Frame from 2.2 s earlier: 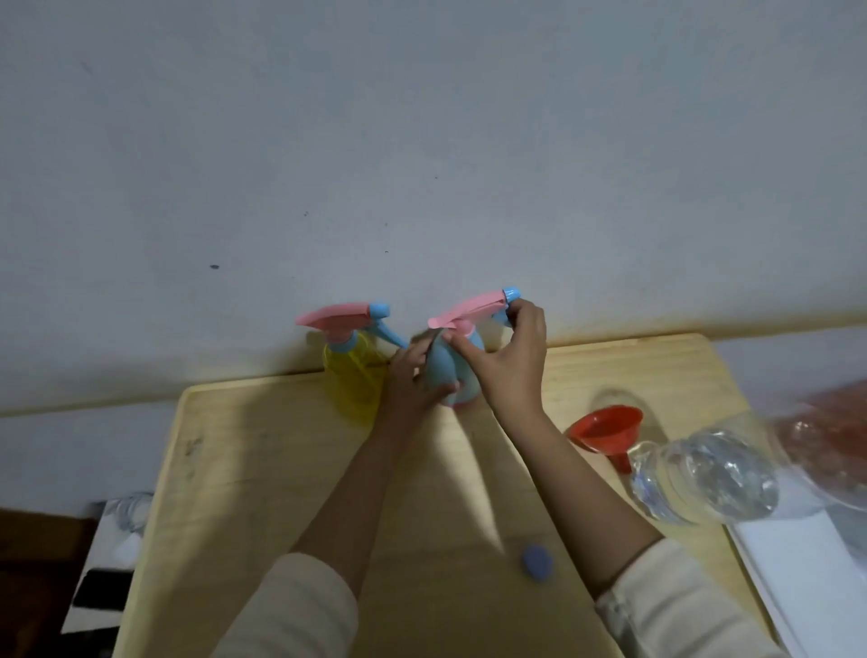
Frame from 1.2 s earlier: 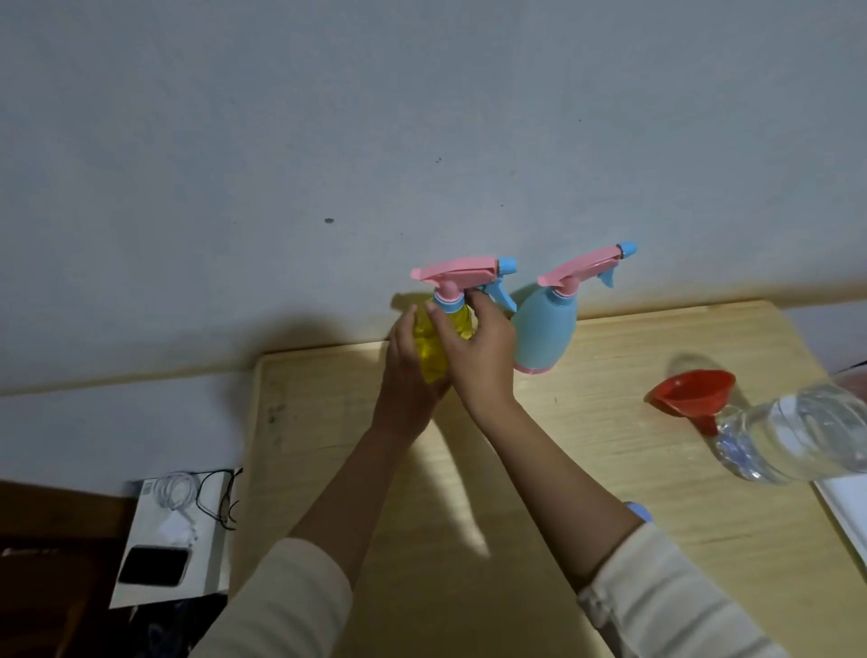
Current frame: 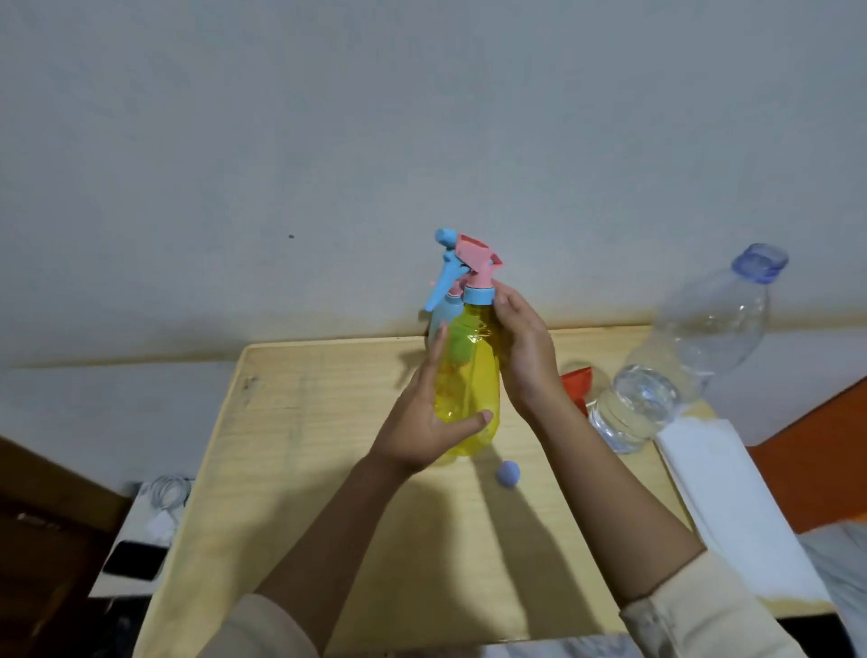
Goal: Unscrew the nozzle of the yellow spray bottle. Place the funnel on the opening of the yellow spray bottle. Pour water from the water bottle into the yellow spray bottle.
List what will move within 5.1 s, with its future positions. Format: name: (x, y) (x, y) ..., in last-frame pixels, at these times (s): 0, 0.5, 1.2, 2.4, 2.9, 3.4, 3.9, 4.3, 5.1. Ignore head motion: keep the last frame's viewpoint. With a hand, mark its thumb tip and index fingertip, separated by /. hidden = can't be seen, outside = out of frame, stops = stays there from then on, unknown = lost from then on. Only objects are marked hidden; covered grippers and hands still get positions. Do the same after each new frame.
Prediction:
yellow spray bottle: (467, 380) (462, 391) (377, 412) (381, 414) (398, 413) (406, 406) (406, 421) stops
pink and blue spray nozzle: (470, 262) (514, 272) (502, 311) (491, 420) stops
red funnel: (577, 387) (577, 387) (577, 387) (577, 387) (560, 376) (466, 345) (403, 360) stops
left hand: (493, 411)/(444, 317) (493, 421)/(439, 324) (403, 431)/(345, 367) (406, 444)/(351, 385) (416, 438)/(370, 381) (424, 414)/(386, 377) (419, 426)/(393, 385) (416, 431)/(387, 387) (629, 369)/(607, 327)
right hand: (486, 295)/(475, 285) (467, 292)/(462, 298) (476, 335)/(472, 340) (493, 393)/(517, 372) (529, 373)/(585, 355) (438, 357)/(485, 320) (374, 389)/(421, 328) (377, 376)/(425, 327) (621, 431)/(677, 402)

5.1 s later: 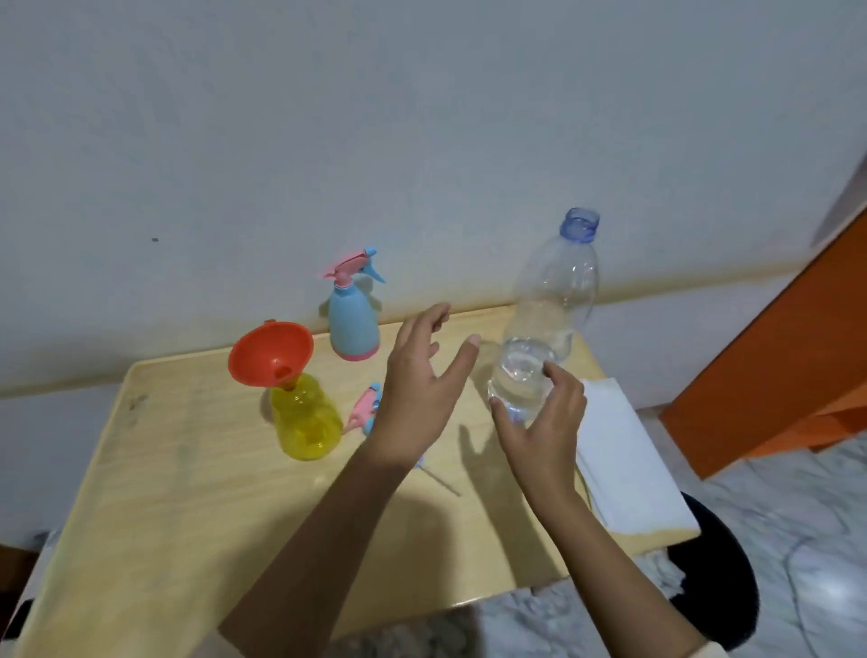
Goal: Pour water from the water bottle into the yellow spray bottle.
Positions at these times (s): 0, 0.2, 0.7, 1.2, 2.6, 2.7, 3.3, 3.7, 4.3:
clear plastic water bottle: (546, 319) (547, 313) (475, 335) (412, 386) (448, 379) (447, 379) (453, 368) stops
left hand: (476, 337)/(457, 300) (581, 316)/(520, 250) (497, 315)/(426, 268) (380, 365)/(312, 347) (366, 377)/(330, 369) (367, 376)/(330, 368) (372, 364)/(334, 357) stops
right hand: (495, 399)/(543, 365) (507, 381)/(565, 343) (476, 393)/(514, 329) (448, 446)/(439, 347) (470, 424)/(435, 333) (470, 420)/(435, 332) (471, 410)/(436, 322) (473, 410)/(437, 322) (479, 412)/(441, 323)

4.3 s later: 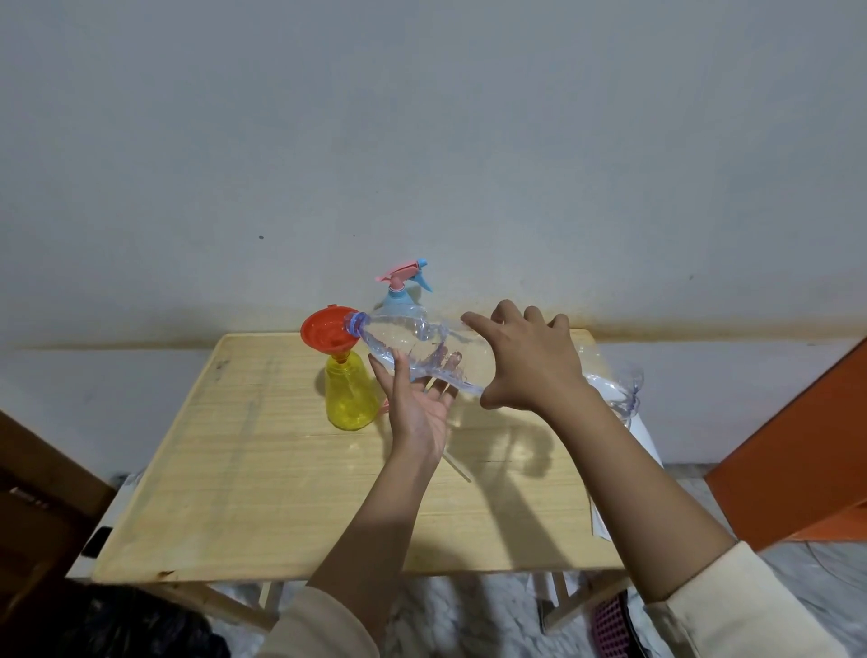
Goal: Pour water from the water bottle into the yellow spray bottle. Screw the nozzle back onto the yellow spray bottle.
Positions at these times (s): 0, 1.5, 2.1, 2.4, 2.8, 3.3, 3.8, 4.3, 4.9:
red funnel: (331, 330) (331, 330) (331, 330) (331, 330) (331, 330) (331, 326) (327, 314) (322, 317) (410, 317)
clear plastic water bottle: (474, 358) (561, 336) (560, 340) stops
left hand: (408, 345)/(382, 338) (583, 342)/(551, 276) (580, 348)/(550, 279) (508, 364)/(506, 339) (340, 391)/(314, 380) (346, 383)/(344, 357) (352, 378)/(344, 352) (354, 382)/(343, 353) (348, 378)/(339, 353)
right hand: (486, 390)/(465, 315) (519, 387)/(573, 341) (524, 393)/(574, 344) (531, 400)/(572, 374) (337, 370)/(386, 328) (300, 341)/(356, 301) (299, 332)/(357, 292) (298, 338)/(356, 295) (392, 331)/(450, 307)

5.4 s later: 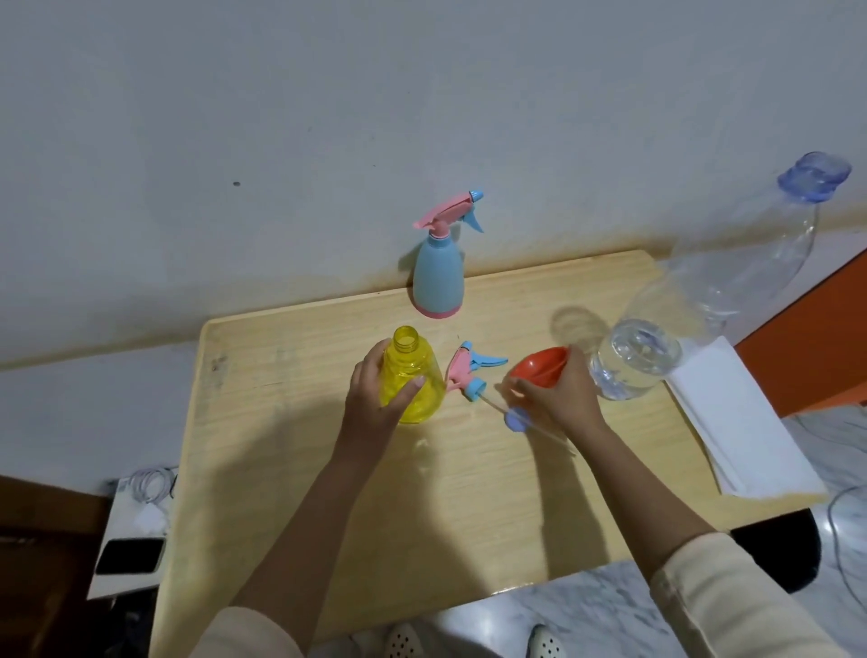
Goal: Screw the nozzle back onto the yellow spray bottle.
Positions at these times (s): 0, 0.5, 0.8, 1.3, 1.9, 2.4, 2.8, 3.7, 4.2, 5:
yellow spray bottle: (410, 376) (411, 375) (412, 375) (412, 376) (413, 381) (410, 388) (416, 386) (416, 336) (423, 318) (420, 321)
pink and blue spray nozzle: (465, 366) (461, 367) (463, 367) (479, 212) (469, 175) (417, 313) (414, 314) (434, 200) (452, 174) (402, 162)
red funnel: (539, 370) (523, 390) stops
left hand: (421, 376)/(397, 336) (420, 377)/(394, 340) (419, 378)/(393, 341) (422, 378)/(395, 340) (422, 380)/(396, 335) (412, 389)/(389, 344) (447, 398)/(390, 347) (439, 350)/(386, 260) (450, 326)/(387, 228) (447, 331)/(382, 231)
right hand: (510, 383)/(553, 349) (462, 384)/(469, 371) (473, 379)/(475, 375) (466, 247)/(462, 227) (440, 225)/(434, 207) (404, 347)/(399, 326) (410, 344)/(401, 321) (414, 220)/(394, 225) (399, 207)/(409, 192) (412, 199)/(401, 197)

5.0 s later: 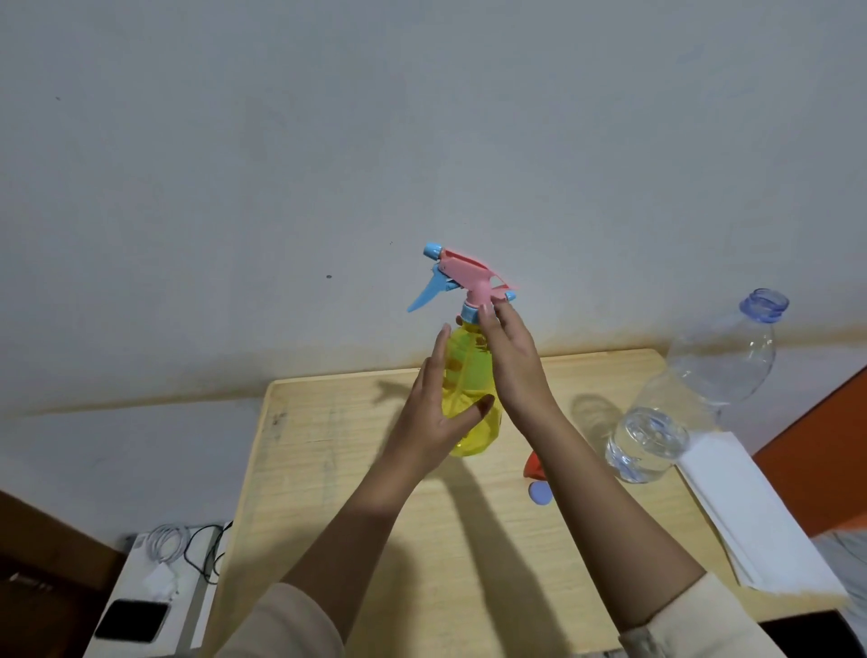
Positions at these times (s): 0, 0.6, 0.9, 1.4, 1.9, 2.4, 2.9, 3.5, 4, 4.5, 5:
yellow spray bottle: (470, 389) (468, 394) (468, 393) (470, 390) (471, 399) (473, 432) (493, 501) (405, 541) (388, 590) outside outside
pink and blue spray nozzle: (465, 274) (496, 287) (484, 281) (507, 294) (516, 287) (505, 318) (499, 378) (424, 419) (396, 457) (369, 541) (352, 553)
left hand: (493, 397)/(450, 321) (490, 400)/(447, 323) (489, 396)/(444, 323) (495, 409)/(451, 328) (496, 428)/(449, 333) (510, 461)/(452, 373) (546, 536)/(462, 453) (455, 595)/(381, 516) (348, 589)/(330, 554) (326, 614)/(308, 616) (314, 618)/(288, 640)
right hand: (475, 302)/(466, 299) (464, 318)/(473, 308) (469, 321)/(489, 302) (475, 324)/(481, 309) (487, 322)/(475, 310) (486, 343)/(465, 347) (492, 409)/(476, 409) (395, 417)/(415, 419) (375, 467)/(382, 455) (359, 553)/(363, 567) (348, 560)/(338, 568)

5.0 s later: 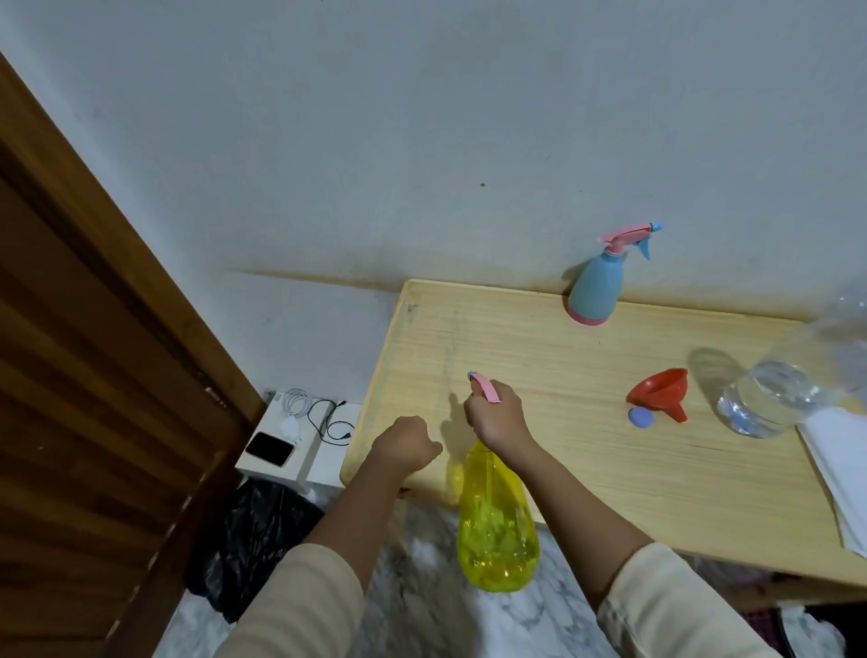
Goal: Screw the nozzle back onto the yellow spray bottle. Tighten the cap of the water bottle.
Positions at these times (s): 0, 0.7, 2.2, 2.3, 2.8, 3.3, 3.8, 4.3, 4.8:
yellow spray bottle: (496, 518) (487, 526) (527, 279) (526, 280) (528, 277) stops
pink and blue spray nozzle: (484, 388) (478, 397) (543, 232) (543, 235) (548, 230) (557, 222) stops
clear plastic water bottle: (810, 369) (810, 369) (810, 369) (810, 369) (810, 369) (810, 369) outside (854, 343) (849, 344)
small blue bottle cap: (641, 417) (641, 417) hidden hidden hidden hidden (647, 420) outside outside
left hand: (434, 443)/(418, 446) (429, 440)/(412, 450) (542, 286)/(536, 249) (540, 289)/(532, 255) (547, 274)/(524, 262) (732, 264)/(728, 239) outside/(865, 275) outside outside/(863, 284)
right hand: (474, 400)/(470, 397) (467, 412)/(455, 406) (539, 234)/(564, 224) (540, 234)/(566, 224) (549, 235)/(575, 223) (649, 378)/(667, 371) (636, 414)/(646, 415) outside outside

